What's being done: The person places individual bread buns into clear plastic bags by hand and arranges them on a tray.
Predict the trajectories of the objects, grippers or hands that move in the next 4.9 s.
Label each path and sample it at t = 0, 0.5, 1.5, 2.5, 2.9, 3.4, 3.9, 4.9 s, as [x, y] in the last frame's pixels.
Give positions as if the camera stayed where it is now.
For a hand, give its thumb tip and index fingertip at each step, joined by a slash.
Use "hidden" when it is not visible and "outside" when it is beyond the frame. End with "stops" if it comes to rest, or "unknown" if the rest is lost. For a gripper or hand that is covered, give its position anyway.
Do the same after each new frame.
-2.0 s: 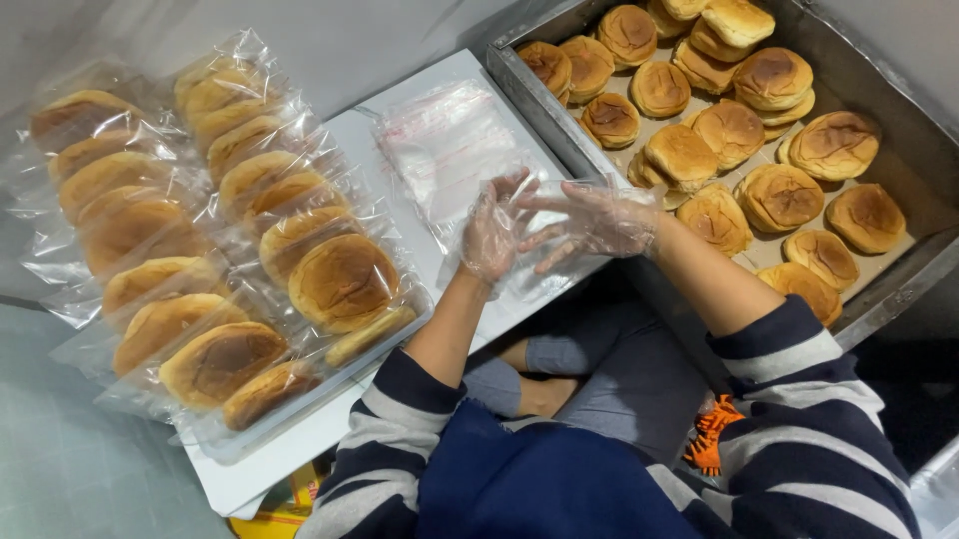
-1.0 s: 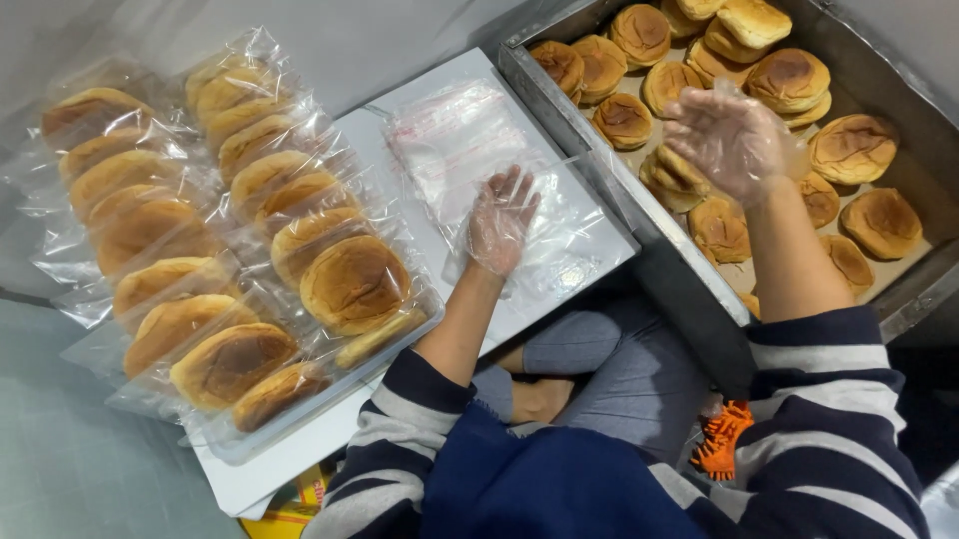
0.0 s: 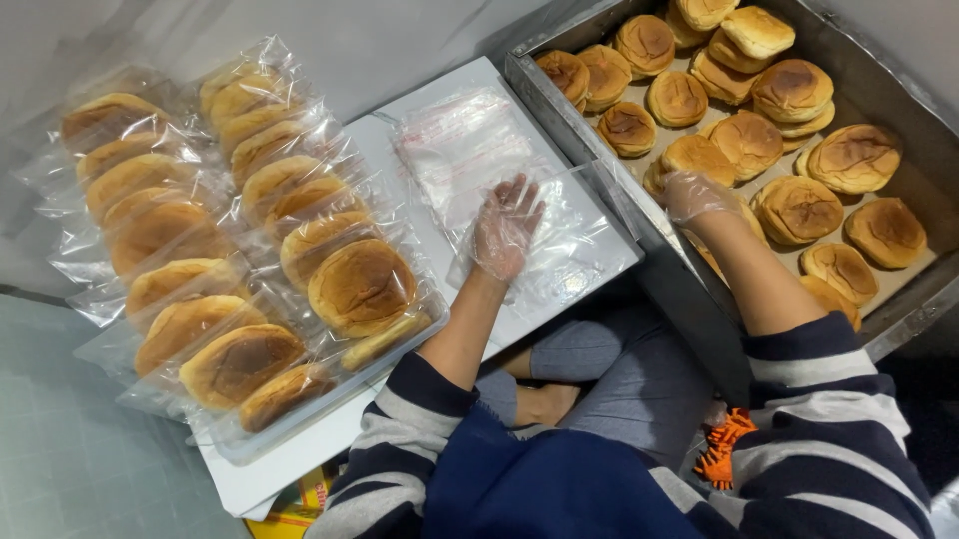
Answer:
dark-topped round bun: hidden hidden [699, 150] [632, 122] stops
right hand: [651, 200]/[664, 195] [649, 198]/[666, 195] [735, 135]/[733, 137] [655, 118]/[660, 115] [634, 177]/[634, 171] [652, 198]/[647, 198] [674, 165]/[675, 160] [691, 153]/[713, 150]

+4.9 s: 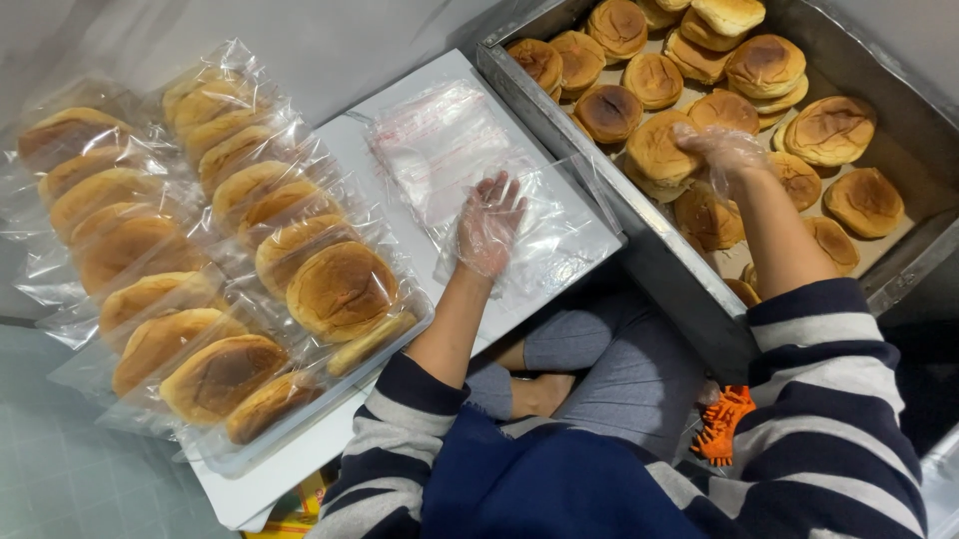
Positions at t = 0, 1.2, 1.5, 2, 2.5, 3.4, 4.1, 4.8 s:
squarish golden bun: [662, 147] [663, 148] [662, 146] [656, 154] [696, 126] [686, 120] [622, 186] [587, 184]
left hand: [466, 190]/[484, 184] [467, 190]/[485, 182] [468, 191]/[486, 183] [469, 190]/[488, 182] [474, 187]/[489, 184] [470, 189]/[489, 181] [472, 191]/[493, 181] [471, 185]/[508, 169]
right hand: [667, 140]/[687, 136] [684, 154]/[707, 160] [666, 157]/[689, 139] [669, 145]/[686, 135] [718, 129]/[723, 118] [701, 118]/[705, 110] [641, 180]/[623, 155] [610, 162]/[611, 161]

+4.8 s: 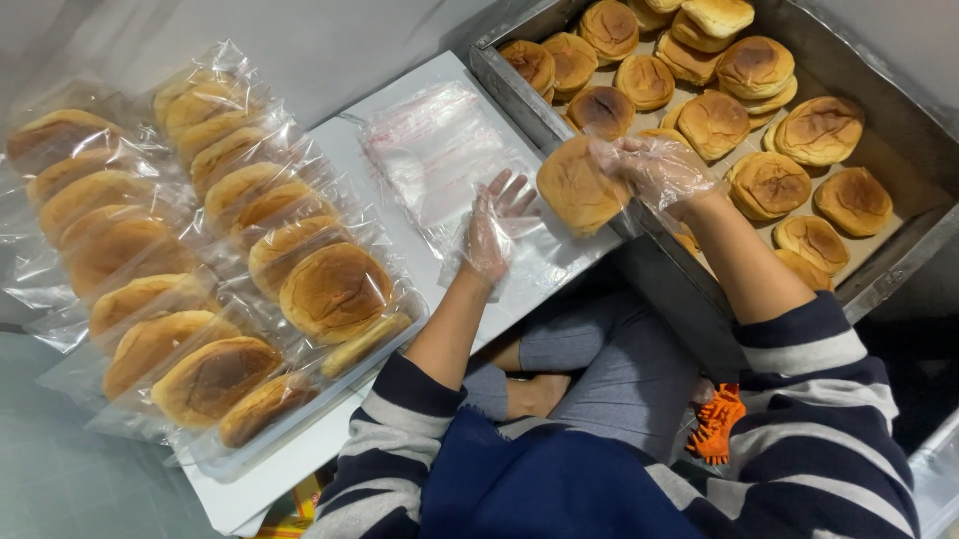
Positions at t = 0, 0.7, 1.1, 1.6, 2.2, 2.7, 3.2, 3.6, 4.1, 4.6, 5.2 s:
clear plastic bag: [545, 217] [548, 216] [548, 210] [528, 198] [516, 195] [543, 206] [533, 190] [535, 193] [534, 198] [537, 198] [565, 214]
squarish golden bun: [584, 184] [552, 207] [549, 202] [517, 197] [501, 189] [546, 214] [530, 197] [533, 201] [532, 204] [536, 199] [568, 212]
left hand: [468, 185]/[505, 169] [477, 188]/[521, 180] [488, 184]/[520, 186] [500, 183]/[498, 186] [479, 188]/[489, 181] [501, 187]/[501, 179] [479, 181]/[480, 179] [471, 183]/[486, 187] stops
right hand: [608, 163]/[609, 162] [579, 194]/[574, 166] [586, 192]/[574, 164] [589, 167]/[587, 152] [564, 184]/[572, 177] [622, 159]/[632, 151] [601, 162]/[604, 165] [597, 162]/[611, 153] [596, 180]/[587, 163] [594, 168]/[593, 167] [603, 154]/[607, 157]

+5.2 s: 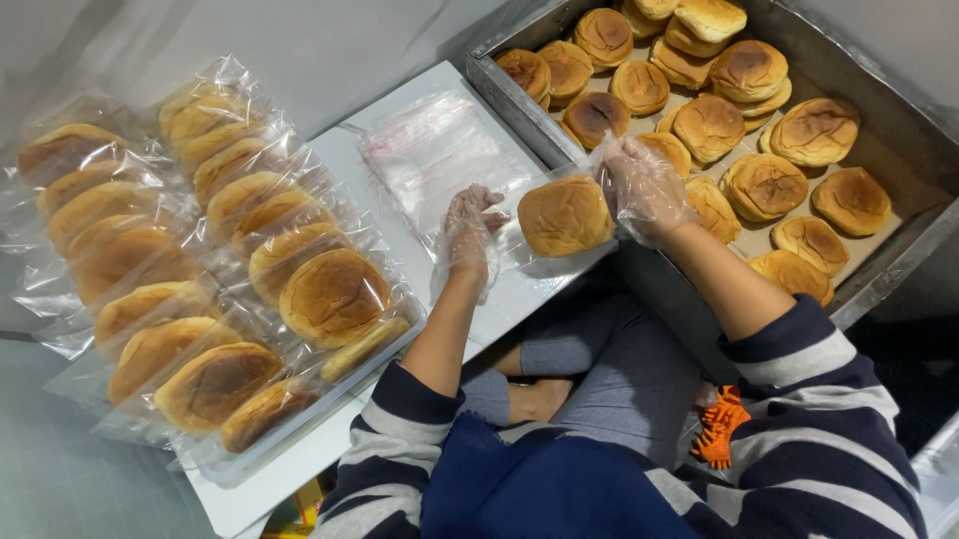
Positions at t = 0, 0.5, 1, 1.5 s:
left hand: [465, 189]/[481, 194] [503, 187]/[520, 181] [494, 193]/[522, 179] [529, 217]/[537, 209]
right hand: [597, 157]/[601, 160] [592, 153]/[594, 160] [592, 156]/[595, 166] [637, 147]/[613, 142]

